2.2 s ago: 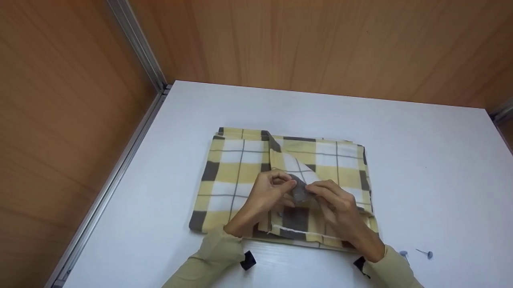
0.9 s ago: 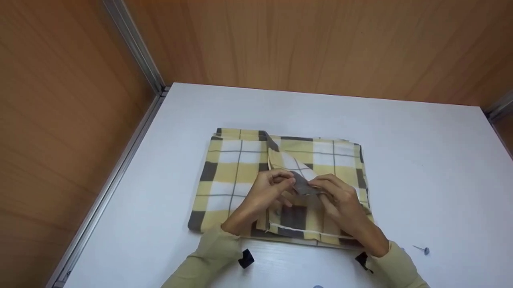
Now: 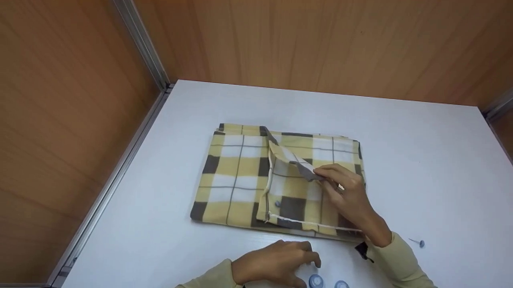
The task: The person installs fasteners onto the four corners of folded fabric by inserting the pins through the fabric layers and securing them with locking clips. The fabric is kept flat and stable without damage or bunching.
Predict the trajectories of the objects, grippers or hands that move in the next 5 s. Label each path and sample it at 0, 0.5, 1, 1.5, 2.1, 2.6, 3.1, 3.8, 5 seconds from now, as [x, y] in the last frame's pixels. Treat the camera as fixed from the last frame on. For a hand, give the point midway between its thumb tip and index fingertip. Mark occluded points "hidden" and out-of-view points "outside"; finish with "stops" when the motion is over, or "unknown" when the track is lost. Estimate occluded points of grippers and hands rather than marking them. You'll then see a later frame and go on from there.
round blue locking cap: [316, 282] [316, 279] [313, 276] [315, 256] [307, 219] [300, 187] [304, 182] [305, 181] [303, 176]
left hand: [310, 278] [314, 280] [312, 278] [313, 259] [308, 219] [300, 188] [303, 182] [304, 181] [299, 176]

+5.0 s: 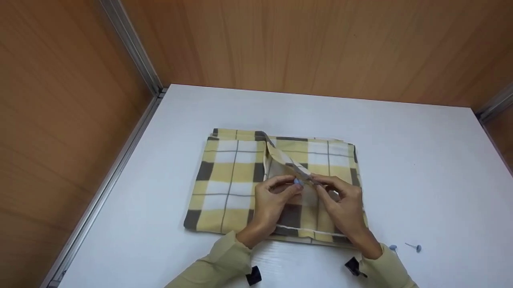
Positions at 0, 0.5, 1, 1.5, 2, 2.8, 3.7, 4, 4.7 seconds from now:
blue-headed fastener pin: [309, 178] [309, 179] [311, 181] [306, 186] [292, 195] [267, 209] stops
left hand: [294, 182] [297, 181] [298, 182] [291, 182] [274, 195] [255, 212] [254, 217] [251, 219] [267, 189]
right hand: [311, 182] [310, 183] [311, 184] [306, 189] [299, 201] [277, 210] [276, 210] [305, 198] [355, 161]

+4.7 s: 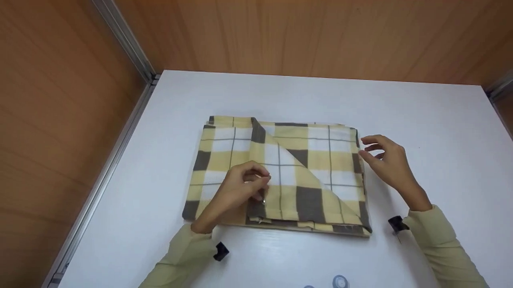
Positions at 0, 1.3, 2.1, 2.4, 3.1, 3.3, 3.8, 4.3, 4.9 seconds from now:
blue-headed fastener pin: [396, 236] [396, 236] [396, 236] [396, 236] [396, 236] [396, 236] [396, 236] [392, 238] [350, 180]
left hand: [265, 179] [316, 168] [318, 163] [315, 173] [281, 197] [276, 200] [269, 197] [271, 188] [282, 175]
right hand: [357, 146] [346, 132] [321, 165] [317, 177] [346, 186] [359, 187] [383, 210] [385, 233] [347, 181]

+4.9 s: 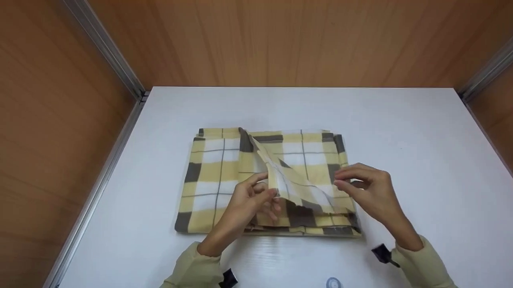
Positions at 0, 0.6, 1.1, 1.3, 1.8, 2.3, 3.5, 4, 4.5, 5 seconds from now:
blue-headed fastener pin: [334, 181] [284, 176] [283, 181] [283, 183] [279, 190] [278, 189] [280, 190] [282, 190] [284, 190] [287, 190]
left hand: [271, 181] [270, 184] [270, 185] [270, 184] [272, 185] [273, 184] [268, 183] [268, 189] [274, 202] [273, 216]
right hand: [332, 183] [284, 178] [283, 184] [283, 187] [278, 192] [276, 194] [275, 192] [278, 192] [280, 191] [283, 191]

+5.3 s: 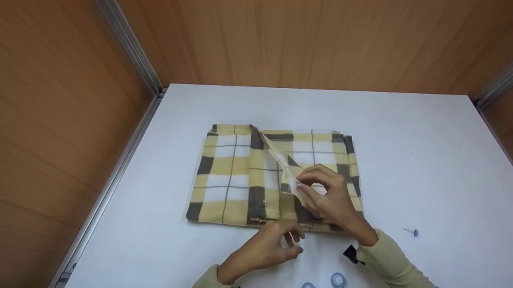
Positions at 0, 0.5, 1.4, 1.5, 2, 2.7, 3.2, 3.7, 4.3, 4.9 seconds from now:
round blue locking cap: [308, 286] [305, 271] [299, 245] [289, 228] [277, 206] [274, 189] [282, 183] [288, 182] stops
left hand: [299, 245] [318, 282] [302, 250] [293, 233] [276, 208] [272, 191] [281, 183] [286, 184] [287, 181] [291, 179]

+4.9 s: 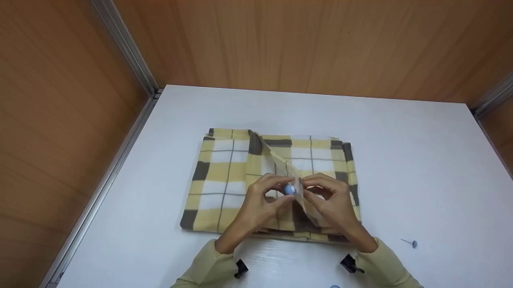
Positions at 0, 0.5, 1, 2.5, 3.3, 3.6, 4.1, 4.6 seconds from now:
round blue locking cap: [289, 190] [287, 190] [275, 192] [273, 215] stops
left hand: [290, 189] [286, 191] [272, 195] [257, 221] [289, 179] [292, 180] [295, 176] [298, 174]
right hand: [297, 188] [296, 190] [296, 194] [334, 176] [350, 161] [344, 150] [338, 143] [335, 145]

